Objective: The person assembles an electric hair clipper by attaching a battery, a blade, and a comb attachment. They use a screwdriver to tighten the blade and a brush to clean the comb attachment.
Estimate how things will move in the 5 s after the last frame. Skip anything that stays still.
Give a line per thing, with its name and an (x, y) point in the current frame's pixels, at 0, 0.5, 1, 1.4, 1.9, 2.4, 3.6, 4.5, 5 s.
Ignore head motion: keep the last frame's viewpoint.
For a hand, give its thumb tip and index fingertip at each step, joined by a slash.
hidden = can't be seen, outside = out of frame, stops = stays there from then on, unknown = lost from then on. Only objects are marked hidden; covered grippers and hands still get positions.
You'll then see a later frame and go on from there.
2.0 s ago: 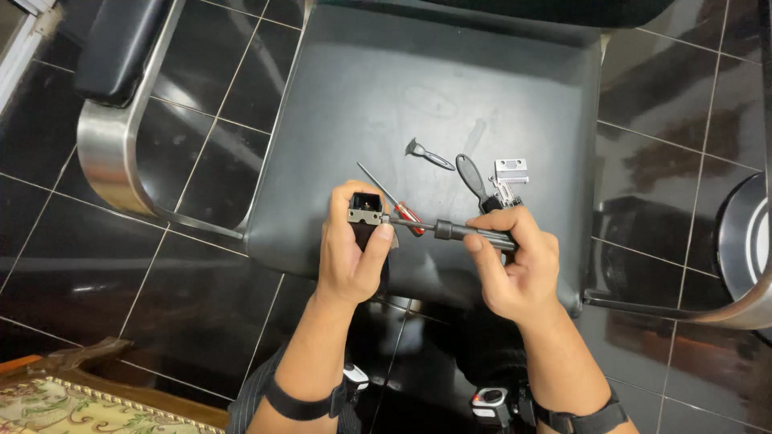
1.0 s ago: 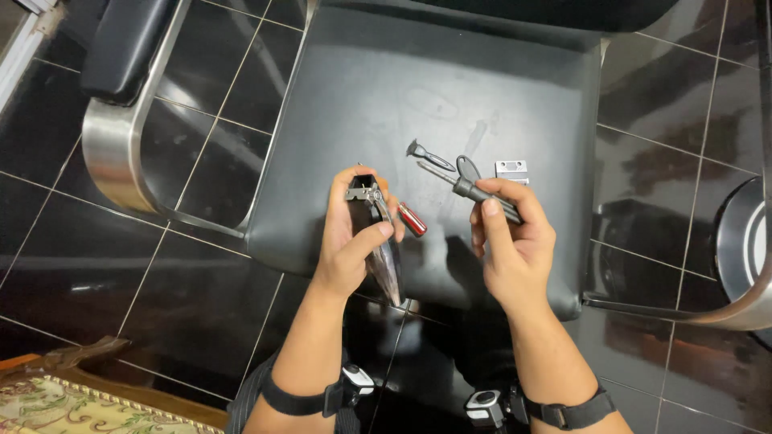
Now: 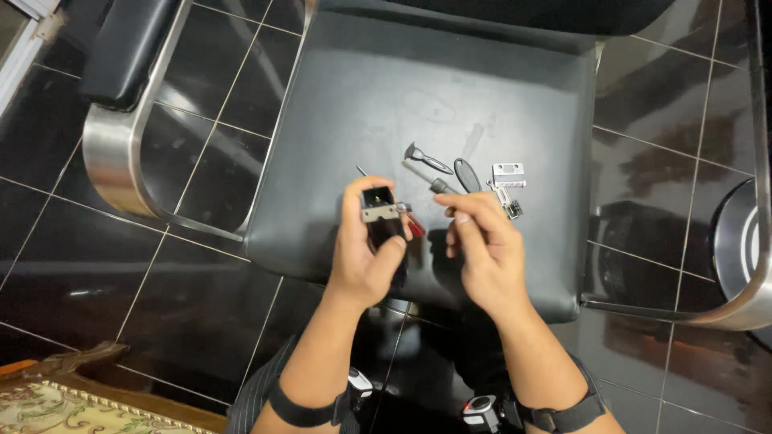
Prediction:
black hair clipper body: (384, 231) (399, 241) (402, 240) (353, 228) (356, 239) (373, 212) (383, 204) stops
black-handled screwdriver: (443, 189) (416, 200) (426, 214) (444, 189) (438, 193) (449, 192) stops
small black and metal clipper drive piece: (514, 210) (514, 210) (514, 210) (514, 210) (514, 210) (515, 211) (504, 211) (439, 234) (410, 222)
left hand: (399, 238)/(387, 184) (412, 249)/(397, 197) (414, 251)/(400, 195) (358, 199)/(337, 164) (353, 192)/(348, 176) (381, 187)/(332, 141) (467, 239)/(475, 210) (422, 233)/(426, 216) (396, 217)/(418, 210)
right hand: (458, 215)/(440, 201) (417, 250)/(421, 215) (419, 250)/(427, 237) (466, 217)/(447, 190) (438, 229)/(431, 201) (488, 227)/(513, 212) (507, 219)/(512, 207) (445, 247)/(436, 217) (464, 214)/(473, 202)

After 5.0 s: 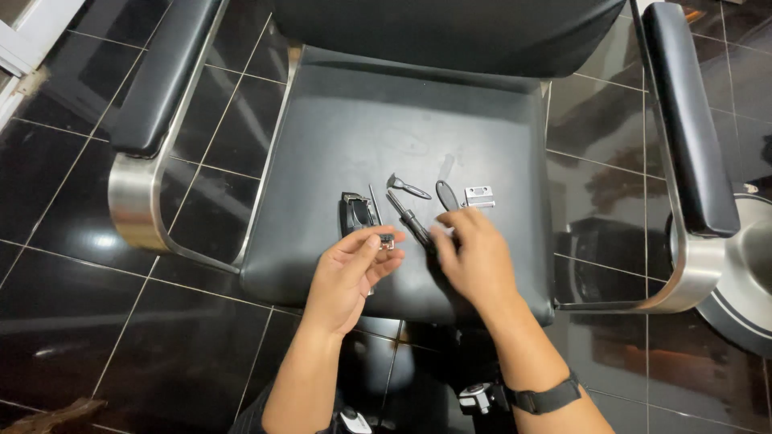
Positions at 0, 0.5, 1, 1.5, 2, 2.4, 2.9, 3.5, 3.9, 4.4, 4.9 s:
small black cleaning brush: (409, 188) (411, 190) (434, 203) (452, 259) (455, 265) (455, 261) (458, 268) (448, 264) stops
small black and metal clipper drive piece: (386, 241) (402, 250) (414, 273) (423, 268) (426, 273) (427, 271) (422, 270) (422, 272) (422, 275) stops
left hand: (373, 237)/(393, 230) (389, 244)/(407, 242) (403, 270)/(418, 263) (413, 268)/(423, 259) (417, 269)/(428, 262) (421, 275)/(427, 262) (424, 281)/(425, 259) (424, 283)/(425, 260) (419, 283)/(426, 261) (425, 285)/(428, 259) (433, 289)/(431, 262)
right hand: (434, 231)/(441, 219) (430, 215)/(420, 196) (450, 211)/(450, 206) (463, 258)/(464, 254) (459, 264)/(462, 264) (467, 259)/(469, 258) (461, 271)/(465, 267) (456, 266)/(456, 256) (452, 281)/(447, 270) (449, 280)/(443, 268) (455, 265)/(453, 258)

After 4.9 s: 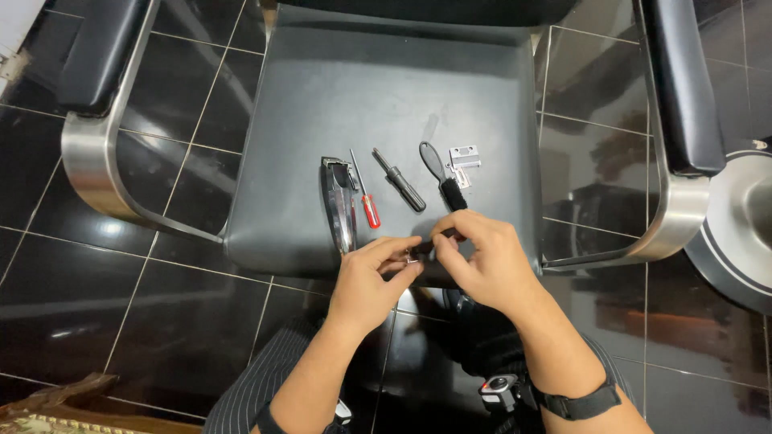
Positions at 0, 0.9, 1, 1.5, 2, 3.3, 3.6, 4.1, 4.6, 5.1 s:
small black cleaning brush: (435, 242) (433, 245) (433, 244) (442, 243) (444, 234) (444, 242) (461, 204) (430, 210) (423, 221) (423, 221)
small black and metal clipper drive piece: (411, 256) (406, 256) (406, 255) (409, 249) (409, 249) (410, 246) (410, 243) (406, 240) (415, 232) (420, 223)
left hand: (420, 266)/(418, 238) (411, 266)/(409, 240) (412, 265)/(412, 242) (417, 262)/(411, 236) (415, 262)/(415, 236) (411, 254)/(414, 240) (410, 253)/(411, 238) (408, 252)/(403, 229) (401, 244)/(383, 224) (349, 211)/(321, 193)
right hand: (440, 240)/(438, 233) (433, 247)/(434, 240) (432, 247)/(434, 238) (439, 237)/(443, 234) (445, 231)/(447, 227) (444, 237)/(447, 236) (463, 206)/(463, 192) (430, 232)/(427, 201) (426, 234)/(425, 223) (427, 229)/(427, 218)

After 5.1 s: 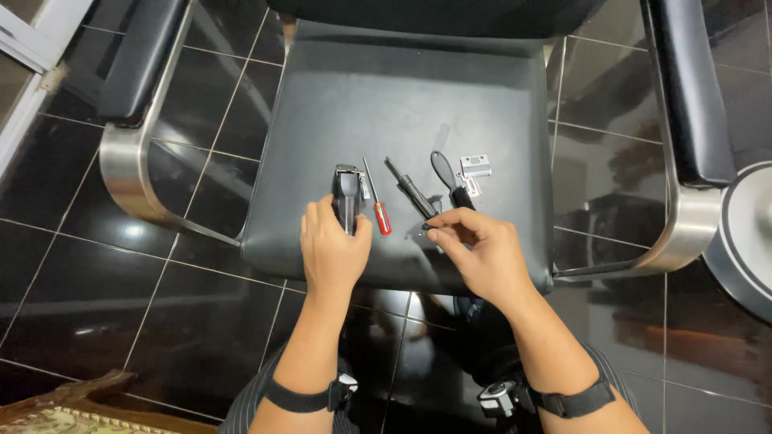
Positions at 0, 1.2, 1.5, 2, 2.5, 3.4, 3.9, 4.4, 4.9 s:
black hair clipper body: (347, 210) (393, 278) (393, 280) (393, 279) (393, 282) (389, 289) (386, 289) (399, 291) (390, 301)
small black and metal clipper drive piece: (426, 228) (416, 274) (413, 275) (410, 273) (411, 276) (406, 289) (400, 289) hidden hidden
left hand: (358, 216)/(332, 197) (422, 290)/(408, 253) (416, 294)/(407, 258) (415, 294)/(407, 257) (416, 293)/(405, 261) (405, 299)/(394, 268) (401, 296)/(386, 265) (404, 268)/(416, 280) (384, 241)/(400, 269)
right hand: (432, 233)/(433, 223) (429, 280)/(432, 268) (428, 282)/(427, 267) (426, 284)/(424, 267) (425, 282)/(422, 268) (423, 312)/(421, 292) (420, 305)/(414, 287) (420, 272)/(412, 256) (439, 228)/(442, 210)

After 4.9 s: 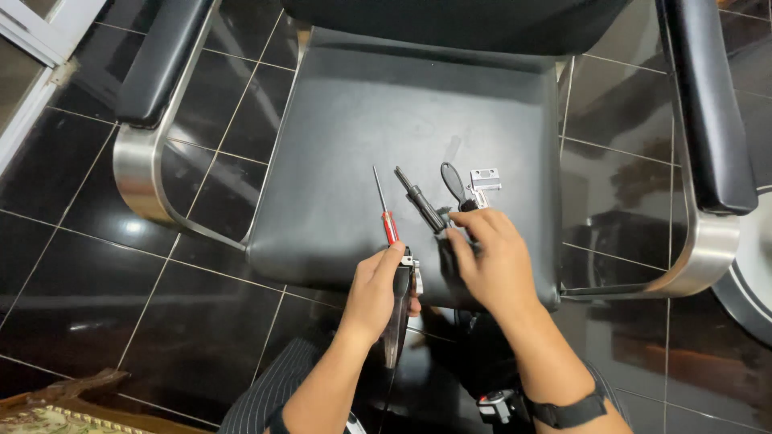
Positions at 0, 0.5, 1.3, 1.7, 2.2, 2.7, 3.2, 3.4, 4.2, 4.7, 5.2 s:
black hair clipper body: (399, 304) (395, 300) (393, 298) (399, 299) (404, 300) (406, 282) (416, 292) (415, 294) (413, 290) (414, 290) (409, 294)
small slotted silver cutter blade: (480, 200) (480, 200) (480, 200) (480, 200) (489, 202) (460, 251) (425, 256) (421, 252) (414, 257) (415, 258) (409, 251)
left hand: (396, 243)/(410, 272) (389, 241)/(403, 264) (381, 238)/(404, 268) (396, 242)/(408, 264) (406, 243)/(414, 267) (436, 266)/(419, 253) (439, 268)/(432, 265) (430, 262)/(433, 263) (422, 258)/(428, 266) (422, 261)/(429, 266) (413, 254)/(420, 265)
right hand: (452, 233)/(455, 215) (424, 226)/(429, 203) (503, 211)/(501, 204) (502, 210)/(503, 199) (490, 212)/(504, 209) (475, 254)/(468, 245) (447, 253)/(443, 243) (442, 250)/(439, 243) (431, 256)/(431, 249) (430, 257)/(432, 251) (478, 221)/(475, 215)

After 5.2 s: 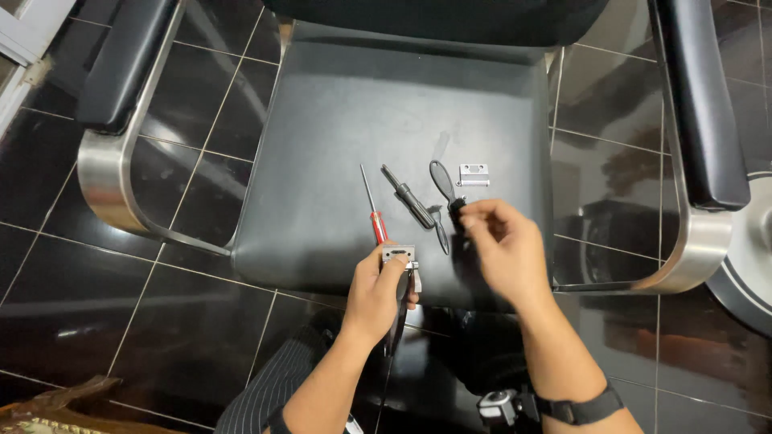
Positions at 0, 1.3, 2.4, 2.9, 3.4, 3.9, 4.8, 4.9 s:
large metal clipper blade: (474, 175) (496, 178) (415, 243) (421, 230) (412, 240) (418, 234) (414, 223) (414, 223)
right hand: (469, 219)/(466, 213) (496, 187)/(508, 185) (437, 238)/(435, 222) (441, 236)/(443, 216) (434, 240)/(438, 226) (439, 234)/(445, 219) (418, 245)/(421, 226) (418, 245)/(421, 226)

